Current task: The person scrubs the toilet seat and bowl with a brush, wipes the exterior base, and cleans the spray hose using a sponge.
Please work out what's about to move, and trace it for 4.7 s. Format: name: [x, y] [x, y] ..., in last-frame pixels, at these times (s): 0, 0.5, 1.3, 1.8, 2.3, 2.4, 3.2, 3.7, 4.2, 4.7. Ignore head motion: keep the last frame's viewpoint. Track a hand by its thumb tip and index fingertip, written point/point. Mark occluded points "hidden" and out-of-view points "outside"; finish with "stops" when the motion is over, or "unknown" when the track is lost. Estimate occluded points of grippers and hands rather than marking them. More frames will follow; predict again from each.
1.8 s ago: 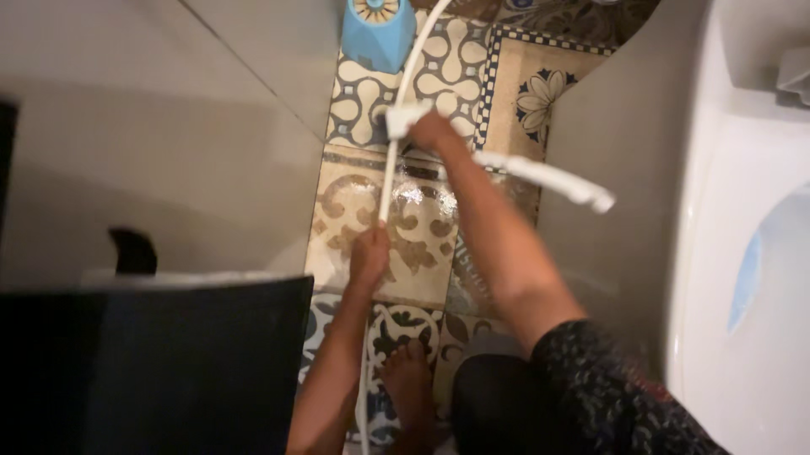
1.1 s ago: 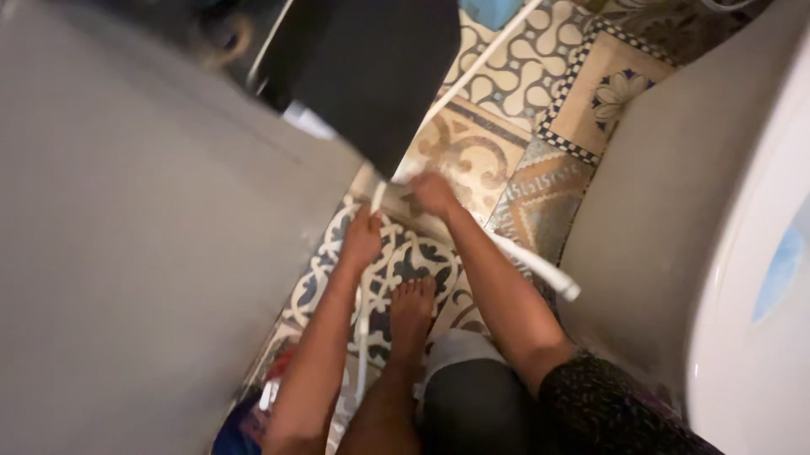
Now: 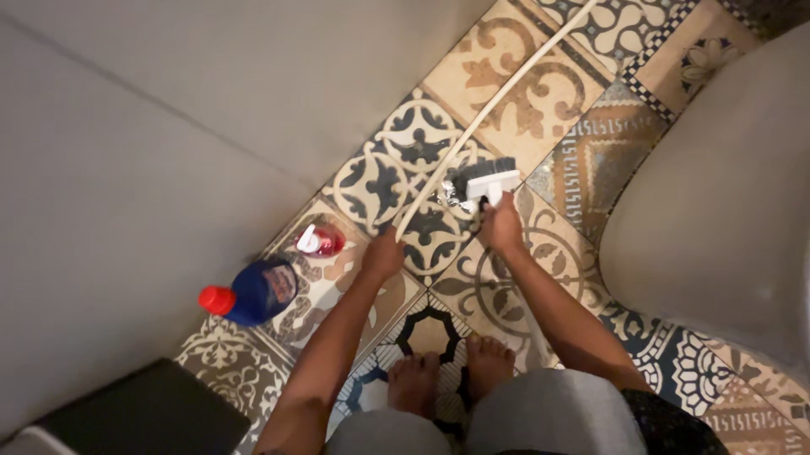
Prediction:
white long-handled scrub brush: [513, 265] [584, 231] stops
white bidet spray hose: [411, 212] [427, 196] [446, 242] [500, 189] outside stops
teal sponge: hidden outside outside outside hidden hidden hidden hidden [568, 170] [482, 236]
left hand: [405, 242]/[398, 235] [424, 230]/[416, 206] [478, 269]/[470, 228] [499, 271]/[504, 225] [701, 54]/outside outside unknown
right hand: [488, 207]/[500, 197] [511, 336]/[531, 300] outside outside outside unknown

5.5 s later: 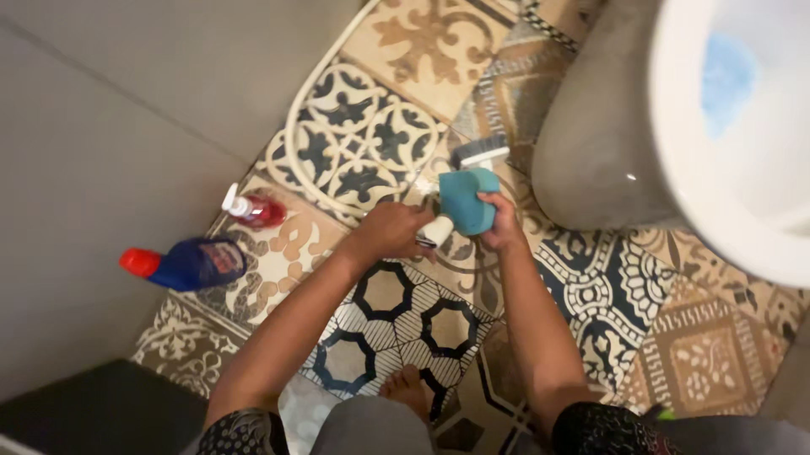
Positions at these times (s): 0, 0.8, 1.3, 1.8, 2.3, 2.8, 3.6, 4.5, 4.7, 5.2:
white bidet spray hose: [290, 133] [312, 126] [325, 143] [323, 147] [325, 148] [321, 154] [311, 161] [291, 165] [294, 160] [300, 158]
teal sponge: [468, 200] [471, 209] [466, 208] [462, 201] [464, 191] [455, 193] [455, 206] [432, 203] [440, 200] [454, 167]
left hand: [433, 260]/[427, 222] [425, 236]/[431, 231] [434, 234]/[436, 229] [436, 232]/[435, 225] [446, 229]/[439, 223] [439, 226]/[436, 220] [426, 224]/[429, 217] [403, 225]/[405, 221] [405, 222]/[408, 217] [413, 212]/[414, 206]
right hand: [483, 195]/[467, 190] [487, 201]/[476, 196] [484, 203]/[473, 194] [469, 201]/[457, 193] [462, 191]/[454, 189] [456, 195]/[455, 177] [459, 185]/[458, 180] [436, 205]/[449, 201] [446, 194]/[446, 185] [458, 164]/[453, 160]

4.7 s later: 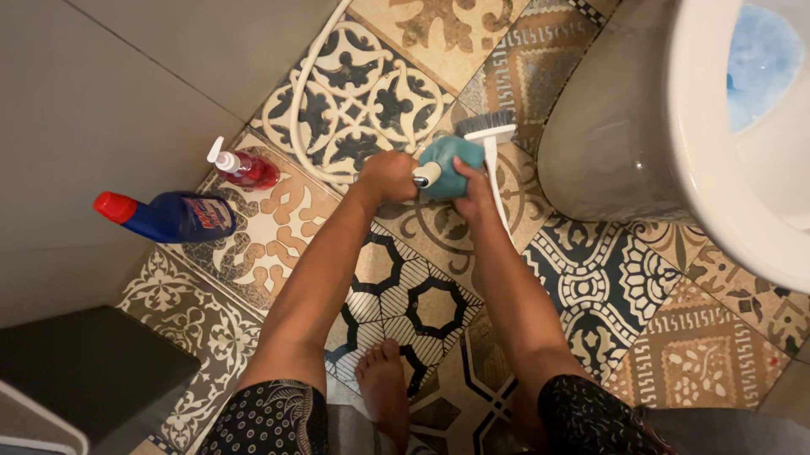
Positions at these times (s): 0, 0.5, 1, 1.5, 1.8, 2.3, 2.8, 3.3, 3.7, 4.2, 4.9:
white bidet spray hose: [296, 104] [293, 109] [285, 127] [278, 141] [275, 134] [274, 135] [282, 136] [266, 136] [247, 154] [238, 159] [270, 159]
teal sponge: [449, 167] [469, 133] [458, 125] [457, 121] [453, 112] [453, 132] [443, 157] [439, 162] [431, 163] [426, 160] [425, 170]
left hand: [408, 185]/[412, 180] [417, 175]/[420, 168] [420, 168]/[418, 166] [422, 165]/[417, 162] [421, 166]/[423, 160] [420, 165]/[425, 154] [416, 192]/[421, 186] [401, 191]/[408, 183] [392, 191]/[394, 183] [393, 197]/[396, 190] [386, 261]/[402, 241]
right hand: [456, 161]/[457, 151] [473, 130]/[468, 125] [485, 109]/[460, 107] [457, 107]/[451, 106] [464, 91]/[451, 93] [453, 114]/[450, 102] [465, 132]/[444, 136] [462, 145]/[440, 141] [440, 145]/[430, 146] [434, 151]/[426, 149] [421, 168]/[424, 159]

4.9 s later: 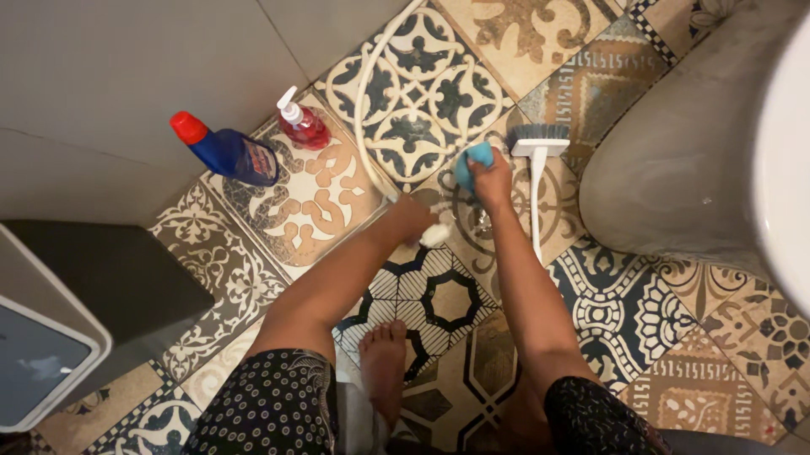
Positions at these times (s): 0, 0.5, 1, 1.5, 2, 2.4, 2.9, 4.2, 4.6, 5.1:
white bidet spray hose: [361, 101] [396, 69] stops
teal sponge: [473, 164] [438, 154] [390, 134] [363, 142] [371, 147] [371, 149] [378, 153] [566, 141] [558, 122] [558, 140]
red soap pump bottle: [305, 126] [305, 126] [330, 146] [337, 154] [338, 156] [345, 159] [346, 158] [360, 144] stops
left hand: [413, 242]/[432, 227] [353, 133]/[353, 127] [326, 128]/[327, 118] [336, 133]/[313, 97] [333, 130]/[319, 106] [343, 136]/[331, 105] [346, 138]/[338, 110] [568, 94]/[558, 91] [555, 81]/[547, 77] [545, 100]/[539, 101]
right hand: [470, 161]/[475, 154] [437, 146]/[433, 137] [425, 110]/[391, 106] [393, 117]/[366, 115] [403, 123]/[372, 119] [404, 127]/[372, 126] [414, 133]/[378, 131] [616, 142]/[634, 124] [527, 171]/[571, 131] [546, 162]/[583, 123]

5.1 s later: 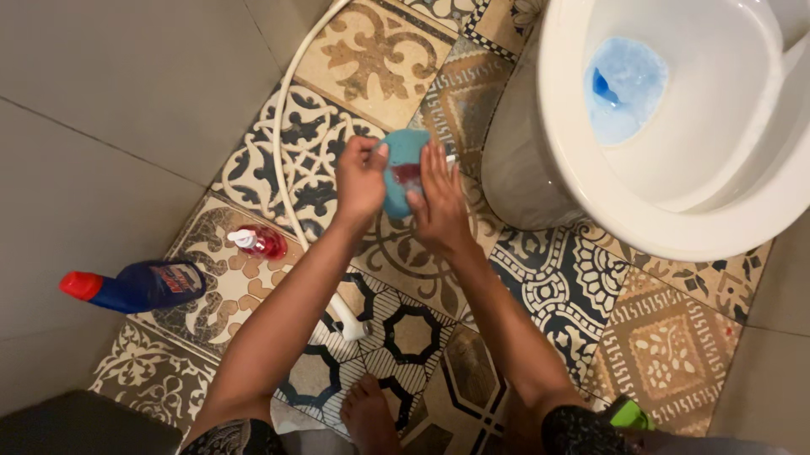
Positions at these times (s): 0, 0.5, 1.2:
teal sponge: [406, 171] [435, 141] [755, 136]
left hand: [381, 142]/[378, 144] [412, 108]/[409, 101] [606, 150]/[597, 118]
right hand: [402, 195]/[416, 150] [431, 142]/[435, 124] [749, 148]/[766, 104]

